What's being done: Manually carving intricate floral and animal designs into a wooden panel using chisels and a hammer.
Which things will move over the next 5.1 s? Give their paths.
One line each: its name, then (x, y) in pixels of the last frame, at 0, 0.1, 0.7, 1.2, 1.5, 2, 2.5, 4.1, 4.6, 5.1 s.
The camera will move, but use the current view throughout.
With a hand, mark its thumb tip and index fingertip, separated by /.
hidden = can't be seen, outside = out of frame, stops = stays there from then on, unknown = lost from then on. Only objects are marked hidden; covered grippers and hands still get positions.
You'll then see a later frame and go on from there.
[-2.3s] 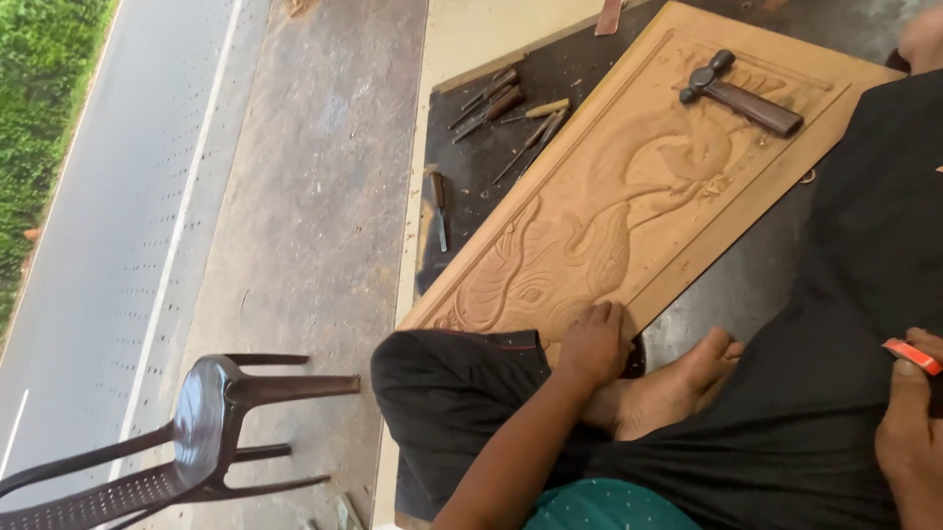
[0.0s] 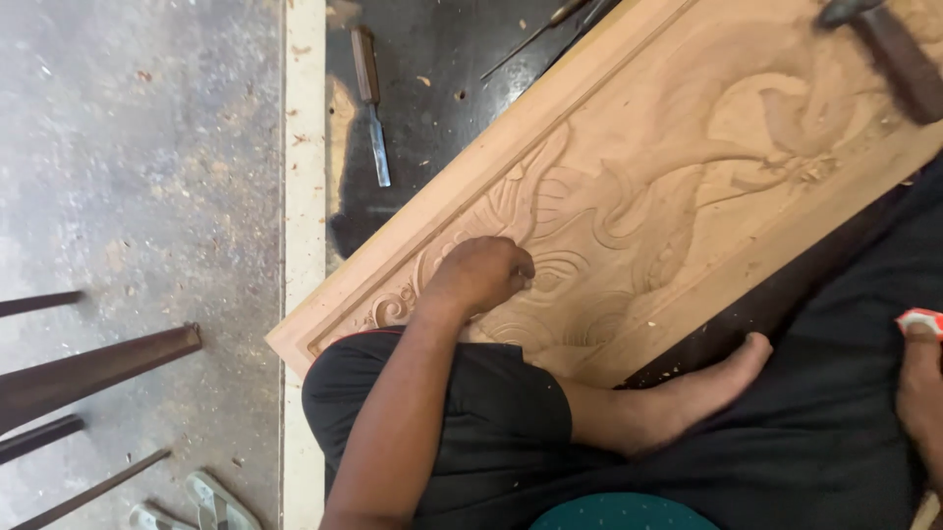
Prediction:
wide chisel with brown wooden handle: (371, 103) (371, 103) (371, 103) (371, 103) (371, 103) (371, 103) (371, 103) (377, 114) (379, 133) (463, 264)
small red and white glue bottle: hidden (918, 317) (931, 329) outside (828, 414) (817, 440) (804, 468) hidden hidden hidden
left hand: (524, 285)/(526, 282) (523, 282)/(527, 277) (530, 324)/(553, 293) (540, 327)/(539, 311) (631, 396)/(613, 356) (626, 394)/(592, 356) unknown

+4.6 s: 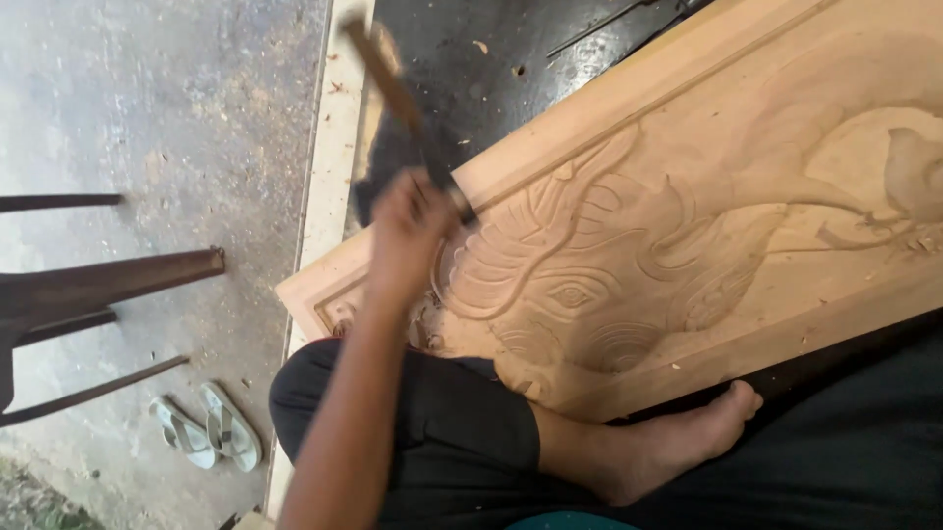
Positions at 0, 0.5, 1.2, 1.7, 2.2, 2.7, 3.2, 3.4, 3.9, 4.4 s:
ball-peen hammer: hidden hidden (748, 420) (758, 389) (820, 294) (763, 297) (758, 295) (758, 297) (756, 302) (761, 305)
wide chisel with brown wooden handle: (408, 121) (491, 297) (611, 283) (618, 288) (618, 287) (623, 294) stops
left hand: (457, 198)/(449, 196) (557, 326)/(546, 306) (575, 322)/(599, 292) (571, 329)/(614, 298) (576, 328)/(611, 310) (576, 321)/(613, 309) (575, 325)/(611, 306) (576, 326)/(615, 302) (578, 332)/(608, 309) (576, 328)/(599, 310)

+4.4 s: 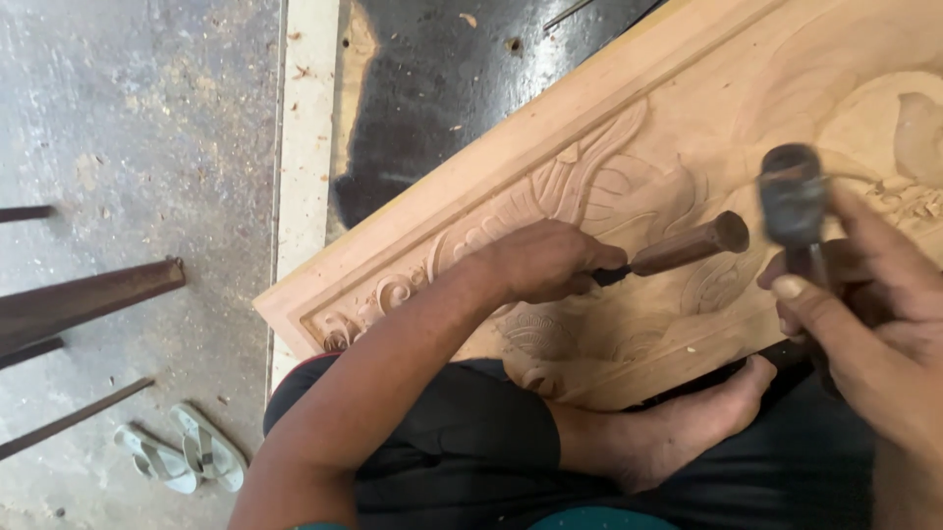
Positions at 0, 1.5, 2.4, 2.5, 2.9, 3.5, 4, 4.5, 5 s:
ball-peen hammer: (803, 250) (751, 354) (718, 293) (700, 237) (558, 86) (555, 83) (564, 73) (581, 106) (607, 111)
wide chisel with brown wooden handle: (663, 255) hidden (553, 172) (554, 172) (551, 179) (551, 178) (553, 180) (566, 183) (564, 183)
left hand: (590, 291)/(614, 269) (544, 277)/(558, 264) (558, 243)/(554, 219) (558, 243)/(546, 223) (557, 243)/(543, 221) (552, 241)/(541, 221) (553, 243)/(543, 222) (550, 248)/(542, 231) (550, 252)/(542, 231)
right hand: (774, 288)/(799, 192) (711, 360)/(722, 347) (681, 312)/(711, 272) (669, 270)/(721, 200) (573, 127)/(545, 40) (557, 119)/(536, 29) (566, 120)/(552, 21) (584, 151)/(566, 50) (601, 169)/(577, 54)

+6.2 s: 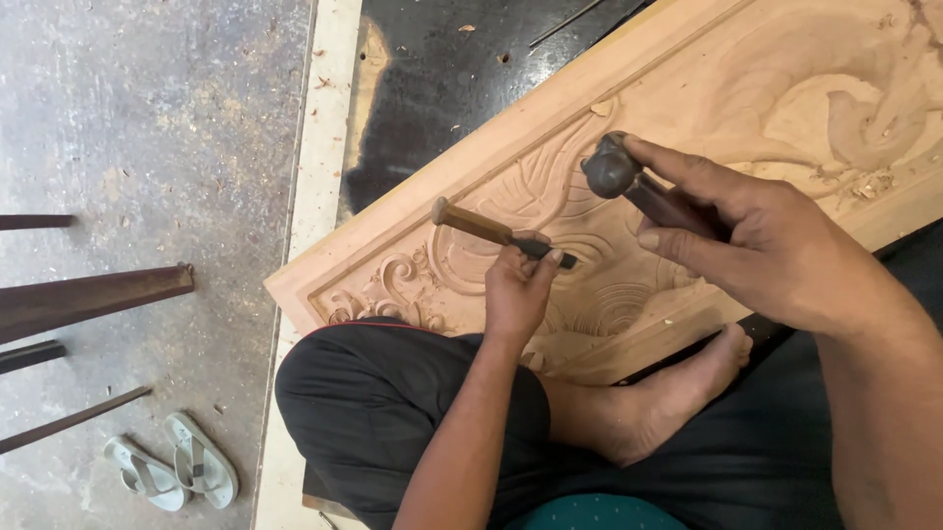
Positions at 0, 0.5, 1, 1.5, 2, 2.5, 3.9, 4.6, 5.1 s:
ball-peen hammer: (651, 196) (532, 196) (442, 205) (443, 209) (438, 206) (460, 200) (801, 203) (801, 213) (801, 220)
wide chisel with brown wooden handle: (501, 234) (513, 240) (512, 244) (514, 248) (517, 250) (517, 245) (472, 214) (735, 306) (611, 264)
left hand: (556, 254)/(548, 243) (567, 258)/(555, 264) (564, 263)/(551, 260) (562, 264)/(547, 267) (565, 264)/(552, 260) (569, 265)/(557, 257) (525, 263)/(520, 249) (549, 304)/(568, 264) (618, 269)/(625, 274)
right hand: (649, 242)/(631, 149) (536, 237)/(487, 156) (475, 220)/(419, 193) (479, 224)/(422, 196) (476, 225)/(416, 199) (493, 218)/(432, 189) (768, 231)/(808, 166) (730, 326)/(718, 304) (648, 312)/(629, 263)

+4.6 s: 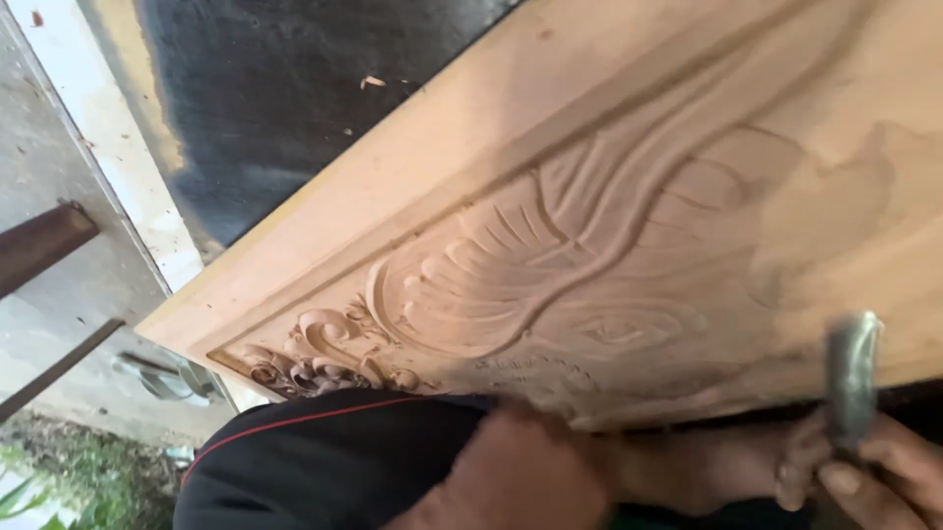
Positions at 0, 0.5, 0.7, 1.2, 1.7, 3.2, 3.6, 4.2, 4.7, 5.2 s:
wide chisel with brown wooden handle: (847, 427) (670, 396) (654, 397) (657, 394) (651, 391) (814, 439) (850, 461) outside outside outside
left hand: (579, 459)/(604, 385) (690, 441)/(694, 418) (665, 413)/(681, 423) (664, 406)/(692, 408) (663, 404)/(689, 413) (598, 444)/(620, 374) (604, 429)/(576, 405) outside/(697, 471) outside/(792, 429) outside/(756, 427)
right hand: (839, 458)/(820, 419) (726, 465)/(697, 391) (705, 463)/(678, 395) (753, 482)/(692, 394) (744, 480)/(686, 394) (796, 435)/(784, 438) (833, 471)/(813, 464) (937, 511)/(882, 502) outside outside

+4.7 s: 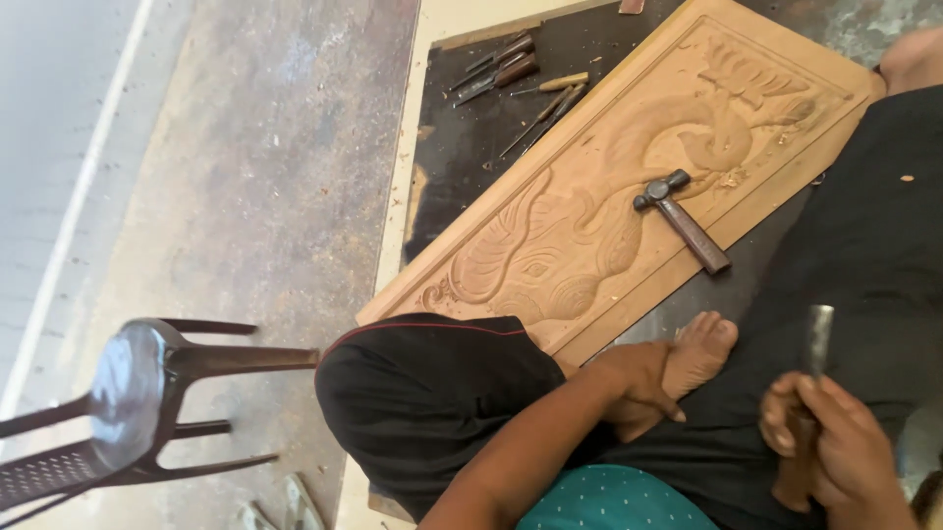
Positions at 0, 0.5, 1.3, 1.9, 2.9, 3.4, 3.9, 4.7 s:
ball-peen hammer: (682, 222) (682, 222) (682, 222) (682, 222) (682, 222) (682, 222) (646, 227) (823, 91)
wide chisel with brown wooden handle: (807, 408) (908, 433) (873, 426) (828, 386) hidden hidden hidden hidden
left hand: (676, 422)/(658, 361) (672, 410)/(643, 369) (672, 429)/(644, 383) (581, 377)/(591, 354) (580, 330)/(586, 313) (440, 342)/(406, 296) (460, 284)/(424, 244) (472, 262)/(446, 236)
right hand: (804, 378)/(775, 389) (889, 430)/(862, 441) (879, 392)/(848, 404) (831, 357)/(804, 365) outside/(906, 518) (799, 327)/(812, 321) (649, 252)/(662, 228) (828, 124)/(844, 115)

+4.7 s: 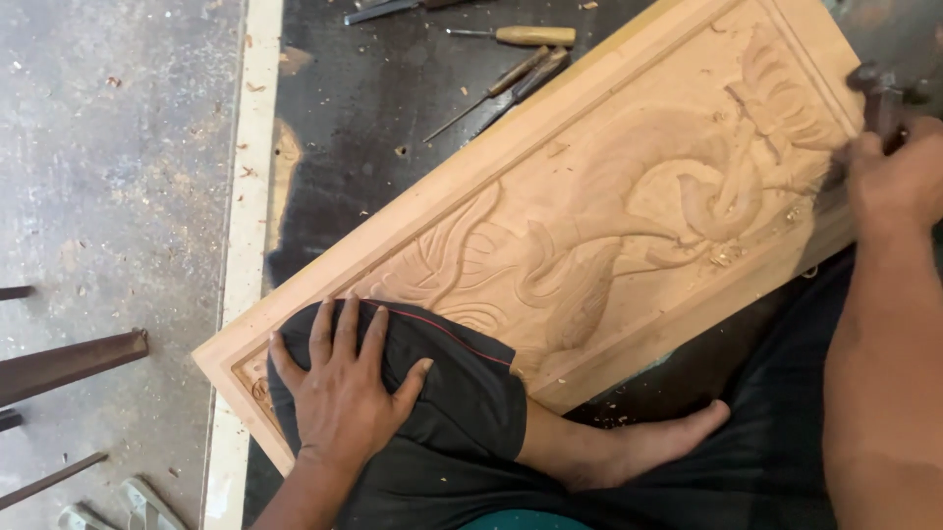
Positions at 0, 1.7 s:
ball-peen hammer: (881, 110) outside
carved wooden panel: (553, 243) (572, 214)
left hand: (423, 363)/(378, 314) outside
right hand: (865, 151)/(884, 140) (667, 361)/(695, 315)

